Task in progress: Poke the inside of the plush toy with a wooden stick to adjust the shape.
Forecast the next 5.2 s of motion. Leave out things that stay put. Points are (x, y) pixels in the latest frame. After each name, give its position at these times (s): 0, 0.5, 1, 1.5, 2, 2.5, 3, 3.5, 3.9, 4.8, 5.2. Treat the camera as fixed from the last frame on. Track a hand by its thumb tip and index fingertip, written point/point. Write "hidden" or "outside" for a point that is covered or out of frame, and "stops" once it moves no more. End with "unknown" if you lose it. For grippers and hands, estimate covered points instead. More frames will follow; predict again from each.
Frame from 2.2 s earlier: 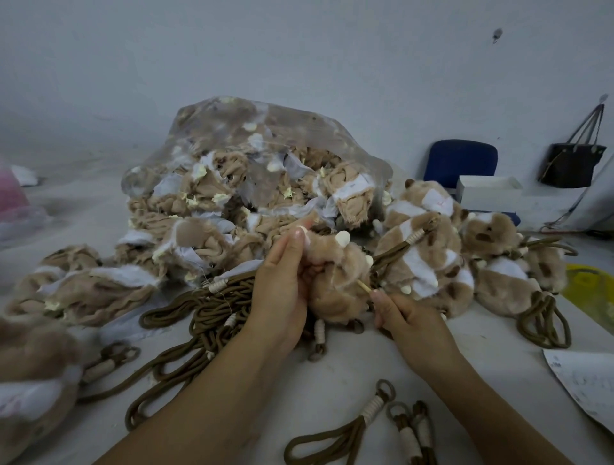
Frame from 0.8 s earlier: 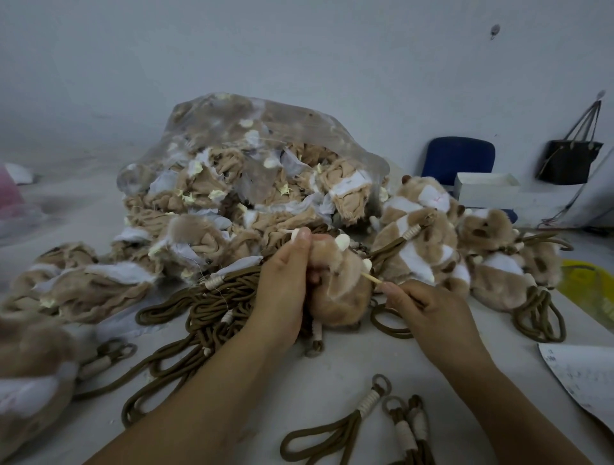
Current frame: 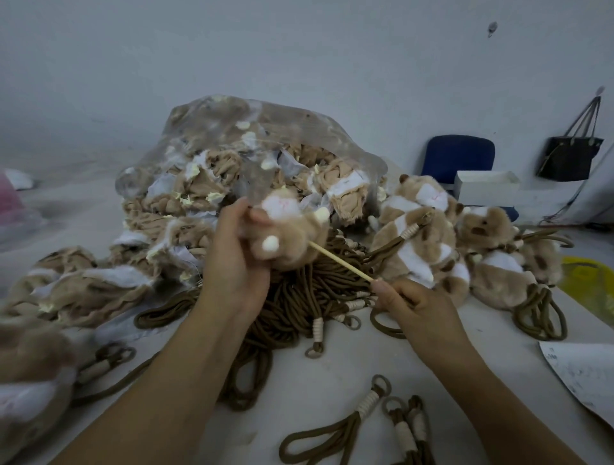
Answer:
tan and white plush hamster: (286, 230) (286, 254) (332, 280) (359, 293) (367, 293) (361, 281) (367, 280) (382, 294) (375, 300) (370, 314) (367, 318)
wooden stick with black handle: (374, 282) (416, 281) (371, 297) (417, 277) (430, 272) (426, 276) (427, 275) (444, 273) (425, 277) (417, 284) (415, 283)
left hand: (252, 202)/(265, 225) (245, 217)/(258, 259) (307, 242)/(308, 294) (324, 246)/(342, 284) (352, 271)/(369, 315) (344, 260)/(354, 259) (357, 259)/(366, 267) (385, 292)/(381, 256) (363, 289)/(367, 265) (364, 267)/(355, 275) (364, 260)/(362, 261)
right hand: (377, 284)/(381, 307) (401, 274)/(411, 308) (354, 298)/(367, 318) (389, 272)/(382, 283) (397, 272)/(388, 276) (392, 270)/(390, 274) (402, 265)/(380, 265) (406, 263)/(395, 262) (394, 274)/(381, 269) (386, 273)/(376, 256) (375, 276)/(372, 281)

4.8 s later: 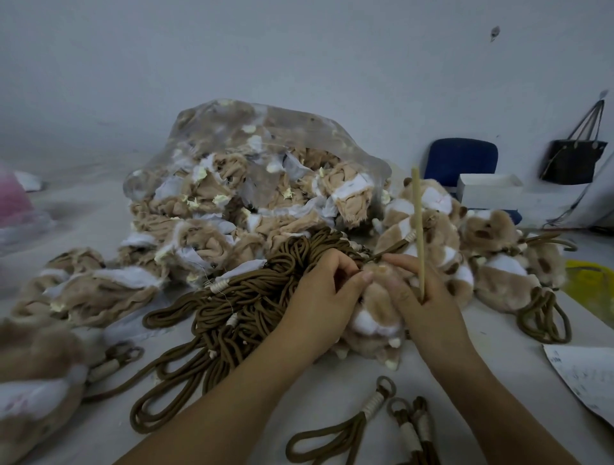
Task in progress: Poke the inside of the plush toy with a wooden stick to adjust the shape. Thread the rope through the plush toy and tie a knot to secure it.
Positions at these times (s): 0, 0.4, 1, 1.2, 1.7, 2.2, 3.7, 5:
tan and white plush hamster: (374, 314) (371, 318) (365, 323) (363, 323) (275, 254) (276, 258) (344, 309) (343, 334)
wooden stick with black handle: (421, 286) (421, 285) (408, 288) (409, 286) (391, 295) (357, 255) stops
brown rope lanyard with ring: (424, 429) (424, 429) (424, 429) (424, 429) (424, 429) (424, 429) hidden (399, 297)
left hand: (368, 268)/(359, 276) (369, 262)/(366, 263) (384, 284)/(373, 277) (362, 273)/(366, 276) (249, 205)/(259, 210) (246, 210)/(254, 215) (353, 282)/(349, 285) (365, 275)/(365, 280)
right hand: (390, 275)/(380, 258) (379, 277)/(377, 282) (375, 285)/(372, 281) (377, 280)/(377, 277) (392, 297)/(388, 275) (328, 334)/(303, 315) (343, 359)/(359, 323) (377, 276)/(369, 287)

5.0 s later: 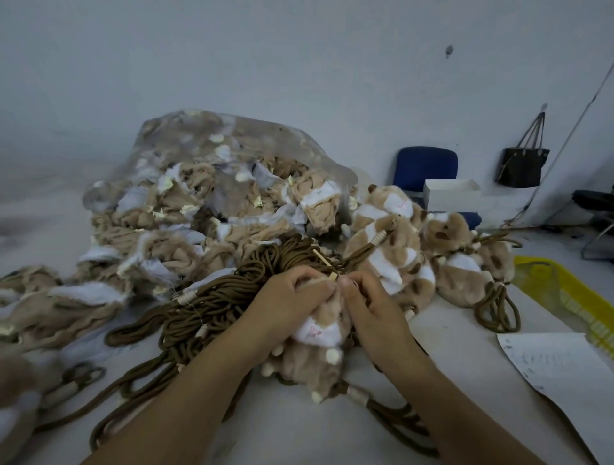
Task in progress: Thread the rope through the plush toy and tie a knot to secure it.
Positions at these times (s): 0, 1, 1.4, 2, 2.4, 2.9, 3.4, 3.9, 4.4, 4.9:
tan and white plush hamster: (313, 337) (313, 345) (308, 347) (309, 348) (308, 348) (311, 349) (310, 352) (311, 349) stops
brown rope lanyard with ring: (363, 297) (358, 298) (360, 296) (355, 300) (350, 299) (357, 304) (357, 306) (354, 296) (359, 297) (367, 301)
left hand: (333, 279)/(332, 283) (346, 284)/(344, 286) (329, 282)/(333, 288) (336, 285)/(341, 285) (328, 278)/(330, 291) (335, 286)/(336, 291) (331, 286)/(338, 290) (333, 278)/(333, 288) (322, 276)/(327, 277) (331, 282)/(334, 286)
right hand: (344, 279)/(337, 290) (339, 288)/(325, 276) (335, 297)/(328, 266) (343, 288)/(326, 268) (334, 299)/(320, 269) (332, 302)/(331, 283) (332, 305)/(338, 296) (337, 297)/(327, 283) (345, 284)/(332, 273) (344, 283)/(336, 277)

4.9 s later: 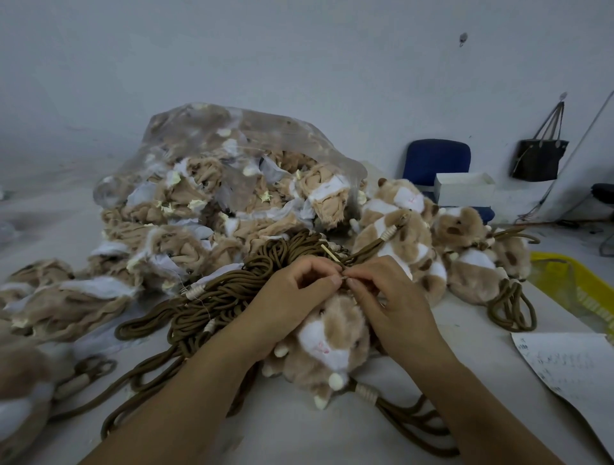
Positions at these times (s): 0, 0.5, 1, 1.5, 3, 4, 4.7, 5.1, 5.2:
tan and white plush hamster: (322, 345) (318, 347) (320, 354) (320, 356) (334, 366) stops
brown rope lanyard with ring: (376, 297) (374, 369) (380, 371) (381, 371) (338, 282) (341, 289) (336, 287) stops
left hand: (339, 278)/(342, 282) (341, 279)/(355, 282) (341, 286)/(355, 292) (340, 290)/(354, 291) (347, 285)/(358, 275) (356, 293)/(354, 274) (349, 288)/(351, 275) stops
right hand: (352, 279)/(344, 273) (356, 278)/(340, 276) (350, 281)/(339, 280) (349, 282)/(339, 279) (357, 275)/(352, 278) (355, 278)/(351, 292) (355, 275)/(349, 287) stops

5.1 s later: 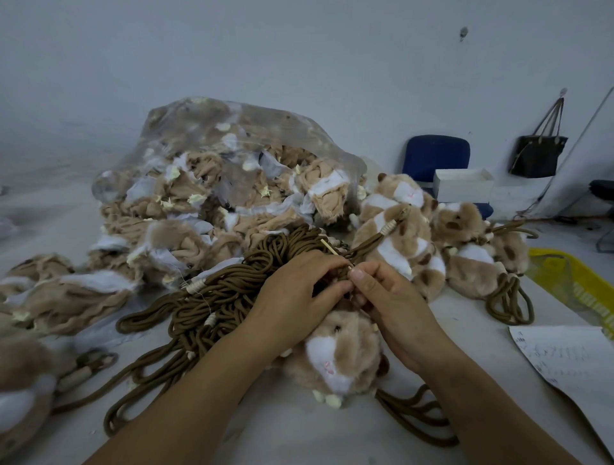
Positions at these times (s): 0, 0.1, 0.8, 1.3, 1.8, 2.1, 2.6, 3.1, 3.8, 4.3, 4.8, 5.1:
brown rope lanyard with ring: (336, 279) (335, 280) (337, 283) (336, 285) (336, 300) (338, 303) (334, 293) (327, 286) (326, 287) (325, 290) (338, 293) (338, 298)
left hand: (350, 280)/(352, 262) (350, 279)/(350, 264) (348, 287)/(356, 270) (349, 285)/(356, 274) (348, 281)/(357, 278) (350, 284)/(356, 282) (347, 280)/(344, 279) (341, 284)/(355, 261) (351, 286)/(352, 283) (351, 287)/(352, 284) (340, 271)/(340, 260) (344, 274)/(347, 264)
right hand: (355, 274)/(347, 281) (350, 272)/(346, 281) (349, 274)/(342, 260) (352, 276)/(342, 267) (361, 271)/(353, 275) (359, 270)/(352, 276) (358, 267)/(345, 272) (353, 271)/(351, 288) (355, 274)/(350, 287) (354, 274)/(343, 290) (356, 267)/(341, 278) (362, 264)/(345, 284)

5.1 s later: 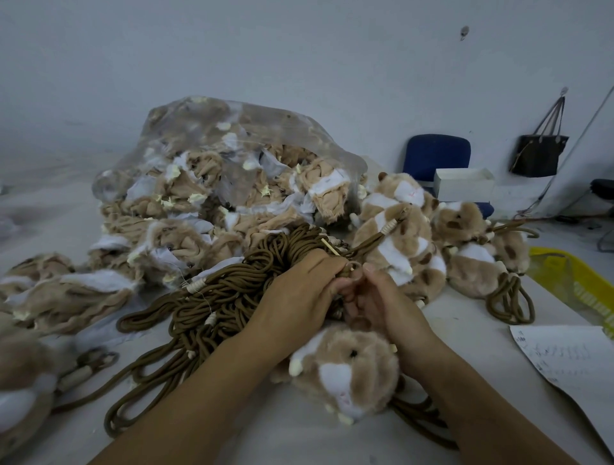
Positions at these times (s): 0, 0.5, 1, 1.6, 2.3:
brown rope lanyard with ring: (338, 297) (339, 303) (335, 305) (334, 302) (318, 297)
left hand: (345, 273)/(347, 264) (349, 280)/(359, 268) (341, 276)/(357, 259) (346, 274)/(353, 295) (339, 276)/(350, 295)
right hand: (363, 264)/(345, 284) (360, 275)/(365, 300) (343, 275)/(337, 301) (340, 282)/(338, 268) (346, 278)/(337, 270)

